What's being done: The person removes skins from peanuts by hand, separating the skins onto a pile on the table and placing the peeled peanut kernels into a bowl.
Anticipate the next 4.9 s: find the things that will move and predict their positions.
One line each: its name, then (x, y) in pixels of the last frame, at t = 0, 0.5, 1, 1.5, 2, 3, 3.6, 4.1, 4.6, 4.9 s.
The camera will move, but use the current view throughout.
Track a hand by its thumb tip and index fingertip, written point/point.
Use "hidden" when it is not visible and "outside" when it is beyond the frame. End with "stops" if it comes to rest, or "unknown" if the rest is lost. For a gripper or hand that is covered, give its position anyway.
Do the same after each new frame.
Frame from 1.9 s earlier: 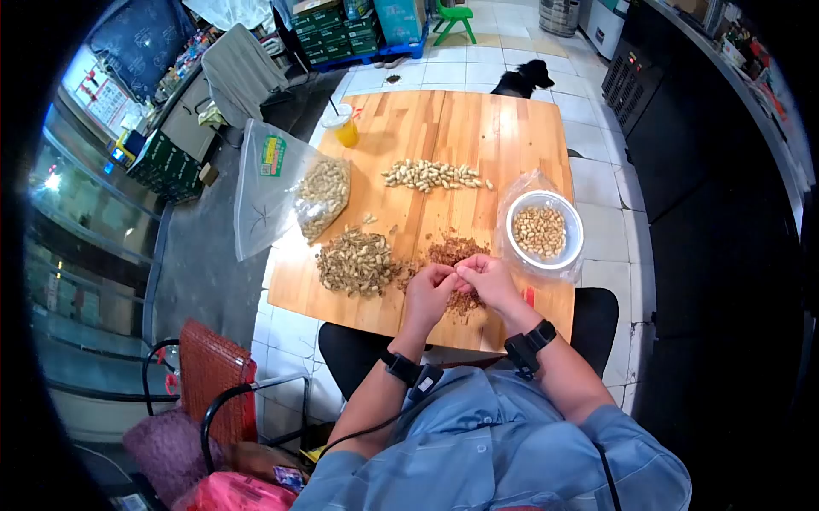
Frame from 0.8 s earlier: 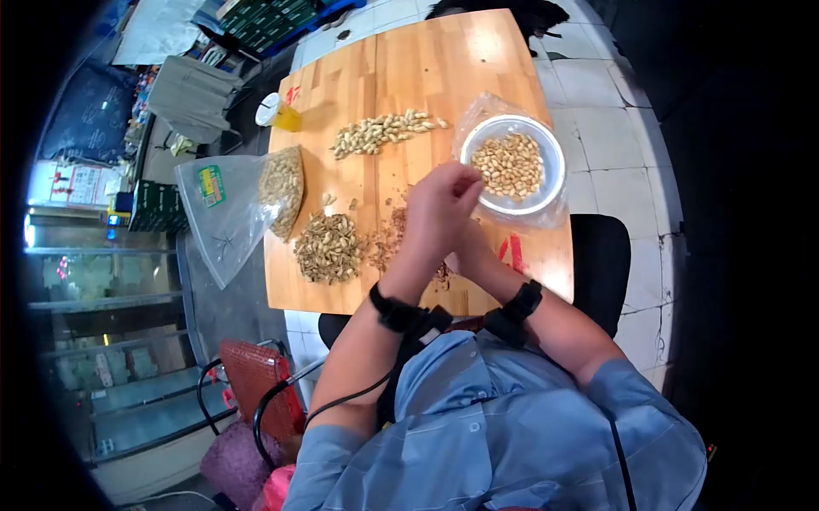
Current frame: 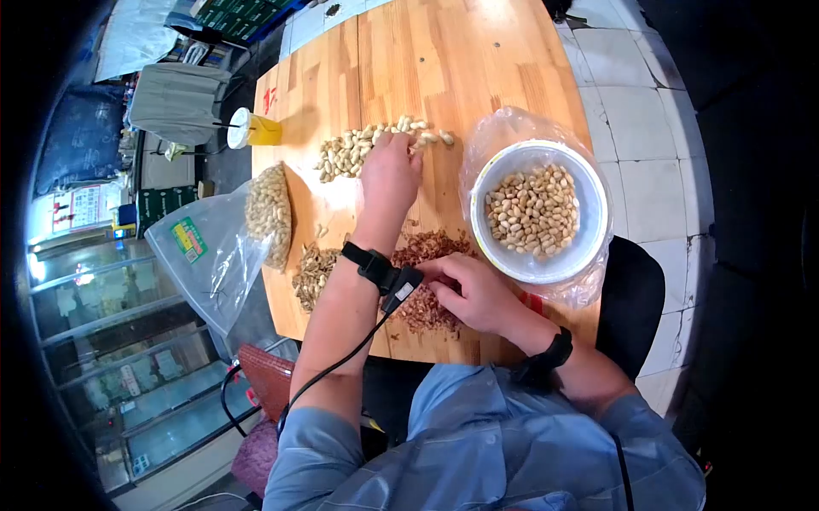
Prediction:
peanut in shell: (413, 148) (399, 230) (381, 350) (348, 381) (359, 373) (392, 341) (389, 316) (370, 316) (352, 316) hidden
left hand: (417, 153)/(410, 145) (420, 244)/(409, 238) (379, 360)/(375, 345) (354, 388)/(339, 387) (360, 375)/(372, 378) (398, 341)/(412, 344) (391, 318)/(405, 316) (387, 330)/(387, 324) (352, 321)/(348, 314) (289, 306)/(278, 296)
right hand: (439, 286)/(426, 269) (435, 270)/(434, 257) (392, 348)/(386, 336) (355, 386)/(350, 368) (366, 378)/(358, 370) (381, 335)/(371, 339) (390, 320)/(378, 304) (398, 320)/(386, 306) (419, 306)/(409, 300) (414, 307)/(409, 303)

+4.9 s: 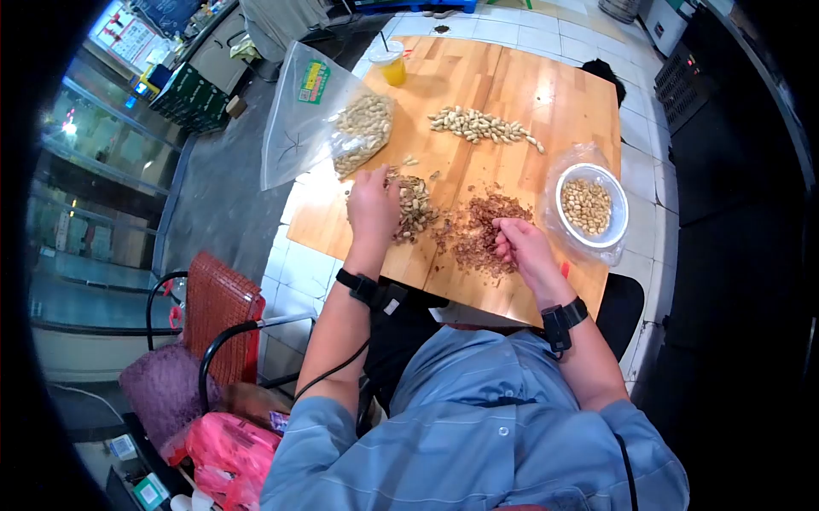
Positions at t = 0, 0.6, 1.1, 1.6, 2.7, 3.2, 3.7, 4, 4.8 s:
peanut kernel: hidden (500, 229) (498, 231) (496, 234) (509, 220) (596, 180) hidden hidden hidden
left hand: (391, 181)/(386, 168) (491, 238)/(493, 231) (497, 239)/(497, 231) (496, 239)/(495, 235) (512, 224)/(509, 217) (594, 183)/(592, 178) (506, 219)/(506, 212) (505, 226)/(504, 219) (495, 219)/(495, 216)
right hand: (507, 224)/(495, 226) (505, 226)/(499, 229) (502, 231)/(490, 233) (501, 234)/(495, 233) (516, 234)/(506, 225) (527, 231)/(516, 229) (520, 221)/(508, 217) (520, 220)/(505, 213) (513, 225)/(501, 218)

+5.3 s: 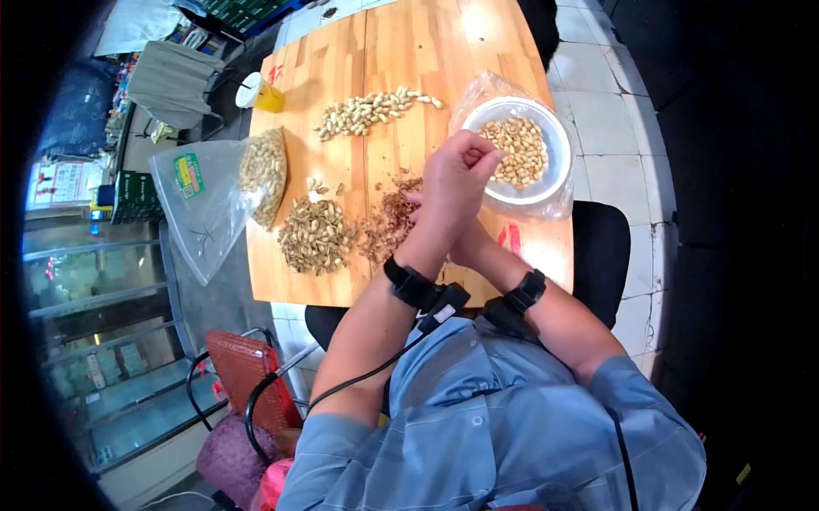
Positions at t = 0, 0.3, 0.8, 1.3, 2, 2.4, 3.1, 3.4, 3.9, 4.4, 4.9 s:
peanut in shell: (438, 103) (438, 103) (435, 110) (394, 180) (392, 249) hidden hidden hidden hidden (399, 225) (404, 231)
left hand: (500, 156)/(494, 154) (444, 129)/(444, 129) (440, 109)/(437, 101) (389, 188)/(389, 174) (385, 262)/(395, 259) (392, 256)/(402, 245) (398, 245)/(409, 243) (396, 250)/(406, 249) (392, 244)/(402, 240) (394, 237)/(400, 236) (393, 247)/(390, 244)
right hand: (424, 222)/(413, 198) (428, 218)/(414, 210) (429, 216)/(423, 217) (419, 178)/(411, 169) (388, 253)/(384, 254) (369, 254)/(361, 262) (389, 230)/(374, 243) (388, 235)/(374, 251) (395, 230)/(378, 233) (402, 237)/(388, 228) (416, 237)/(403, 231)

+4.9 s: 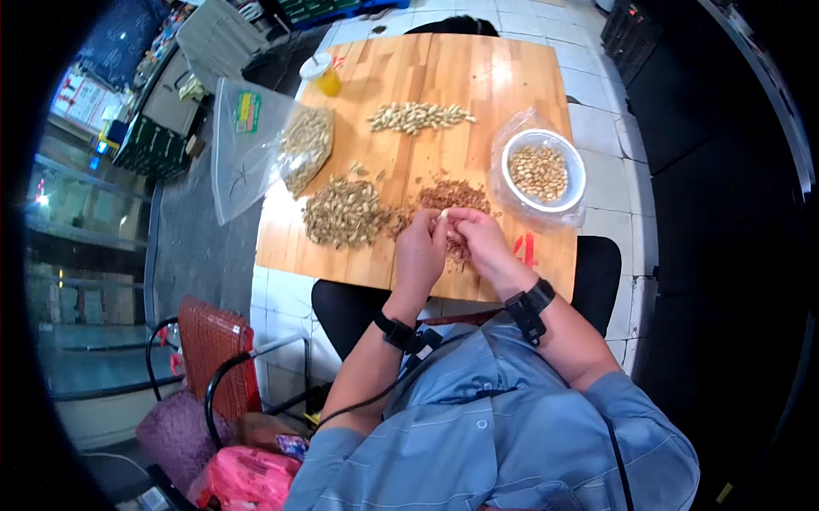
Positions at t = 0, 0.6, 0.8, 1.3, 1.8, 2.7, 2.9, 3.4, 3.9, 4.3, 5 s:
peanut kernel: hidden hidden (448, 213) (451, 219) (455, 217) (497, 178) (543, 157) hidden hidden hidden hidden
peanut kernel: hidden hidden hidden hidden hidden hidden hidden (466, 203) (454, 215) (463, 213) (517, 145)
left hand: (440, 221)/(436, 219) (363, 194)/(355, 184) (437, 218)/(438, 210) (448, 224)/(448, 218) (456, 222)/(454, 219) (497, 179)/(494, 176) (539, 158)/(536, 157) (463, 202)/(461, 199) (451, 217)/(448, 212) (462, 215)/(458, 210) (516, 150)/(511, 148)
right hand: (454, 222)/(443, 216) (463, 211)/(453, 207) (456, 212)/(449, 214) (455, 212)/(454, 218) (457, 213)/(458, 221) (468, 220)/(459, 216) (475, 222)/(464, 218) (470, 204)/(464, 206) (460, 213)/(451, 216) (470, 213)/(463, 214) (483, 207)/(474, 195)

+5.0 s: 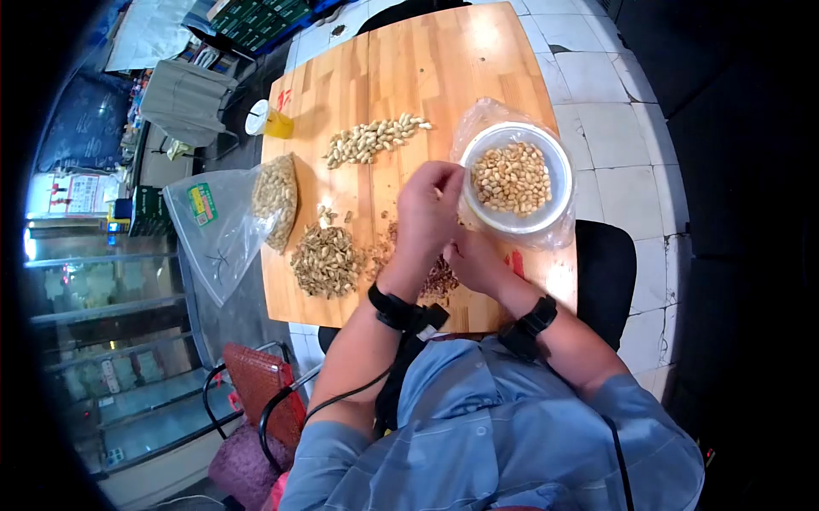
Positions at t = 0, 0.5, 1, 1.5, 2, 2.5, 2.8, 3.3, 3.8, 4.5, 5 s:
peanut in shell: hidden (390, 144) (405, 228) (390, 289) hidden hidden hidden hidden (397, 273) (405, 269) (403, 266)
left hand: (461, 176)/(456, 173) (392, 144)/(384, 142) (402, 236)/(398, 226) (398, 290)/(392, 284) (387, 293)/(393, 285) (402, 283)/(411, 279) (396, 279)/(407, 280) (394, 281)/(401, 283) (392, 274)/(399, 275) (395, 265)/(407, 259) (399, 267)/(406, 269)
right hand: (443, 248)/(433, 233) (433, 252)/(419, 245) (410, 224)/(409, 223) (387, 279)/(397, 285) (371, 285)/(368, 284) (381, 272)/(371, 274) (384, 266)/(370, 272) (391, 273)/(379, 280) (396, 263)/(378, 273) (407, 261)/(390, 253) (410, 264)/(396, 260)

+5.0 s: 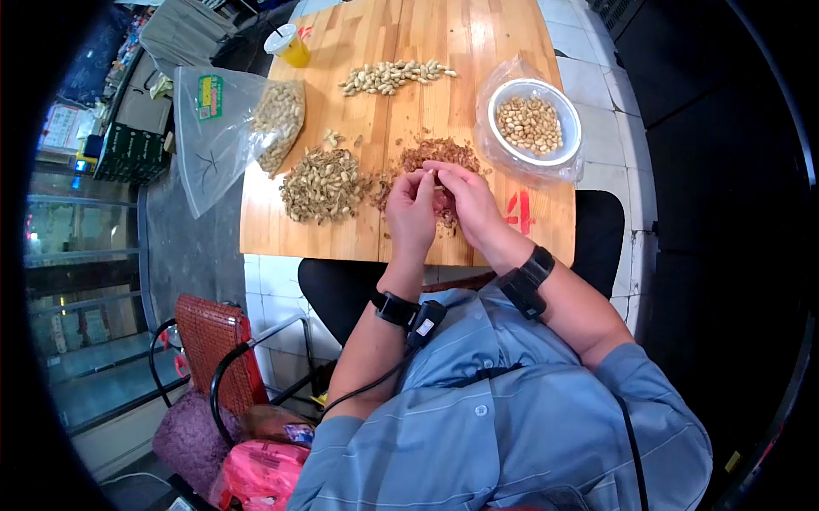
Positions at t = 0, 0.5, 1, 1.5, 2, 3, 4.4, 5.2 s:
peanut in shell: (433, 172) (440, 175) (406, 176) hidden hidden hidden hidden hidden
peanut kernel: hidden hidden hidden hidden (439, 172) (444, 181) (530, 101) hidden
left hand: (428, 174)/(433, 179) (439, 181)/(441, 176) (401, 178)/(405, 177) (310, 164)/(302, 151) (433, 179)/(432, 174) (441, 186)/(436, 182) (529, 104)/(527, 98) (444, 174)/(444, 169)
right hand: (444, 168)/(426, 167) (450, 171)/(429, 174) (441, 178)/(429, 172) (443, 170)/(433, 174) (442, 164)/(428, 167) (446, 178)/(429, 177) (472, 172)/(461, 174) (452, 167)/(447, 169)

